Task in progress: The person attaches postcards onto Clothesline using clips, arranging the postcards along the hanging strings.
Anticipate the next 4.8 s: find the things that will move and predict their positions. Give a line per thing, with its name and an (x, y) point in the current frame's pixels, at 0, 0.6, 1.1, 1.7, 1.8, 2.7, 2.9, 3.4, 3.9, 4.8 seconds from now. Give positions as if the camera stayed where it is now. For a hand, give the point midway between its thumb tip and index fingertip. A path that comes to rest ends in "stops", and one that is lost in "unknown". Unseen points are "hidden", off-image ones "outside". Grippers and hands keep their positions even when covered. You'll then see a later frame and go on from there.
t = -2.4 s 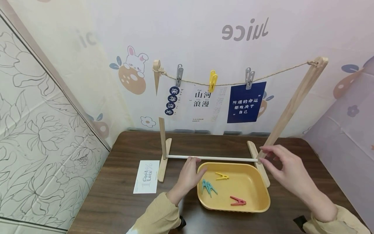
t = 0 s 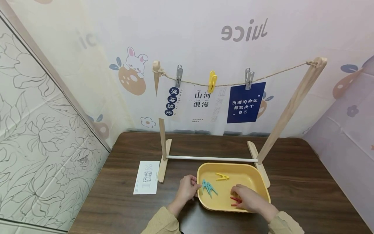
red clothespin: (236, 201) (234, 199) (234, 198) (231, 197) (231, 197) (238, 187) (241, 186) (241, 188) (237, 190) (238, 191)
left hand: (205, 186) (205, 185) (205, 186) (205, 185) (204, 186) (191, 180) (181, 178) (158, 175) (149, 177) (148, 178)
right hand: (239, 204) (238, 203) (240, 202) (238, 202) (238, 202) (240, 191) (243, 189) (248, 186) (248, 190) (248, 190)

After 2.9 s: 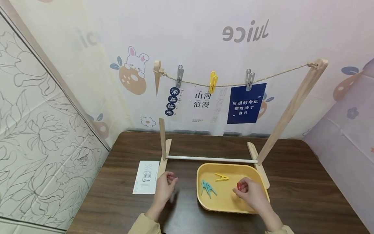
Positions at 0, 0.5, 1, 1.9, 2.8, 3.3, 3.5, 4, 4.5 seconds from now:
red clothespin: (240, 187) (240, 189) (237, 191) (237, 192) (237, 191) (237, 192) (238, 191) (241, 189) (248, 186)
white Good Luck postcard: (146, 177) (146, 177) (146, 177) (147, 177) (146, 178) (144, 179) (143, 177) (145, 177) (156, 172)
left hand: (181, 178) (157, 175) (148, 177) (148, 178) (143, 179) (139, 179) (138, 178) (141, 177) (151, 174)
right hand: (243, 190) (247, 187) (247, 190) (247, 191) (247, 191) (247, 191) (249, 191) (253, 189) (259, 187)

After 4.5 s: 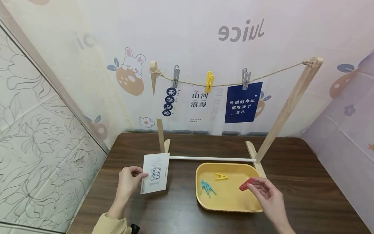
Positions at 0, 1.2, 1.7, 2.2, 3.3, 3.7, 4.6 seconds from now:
red clothespin: (247, 185) (270, 151) (276, 130) (275, 109) (296, 62) (300, 53) (304, 52)
white Good Luck postcard: (155, 173) (202, 170) (218, 166) (228, 159) (252, 131) (262, 120) (278, 102)
left hand: (150, 175) (195, 174) (211, 168) (222, 161) (245, 133) (255, 122) (271, 105)
right hand: (257, 185) (281, 153) (287, 130) (286, 109) (308, 58) (314, 49) (321, 46)

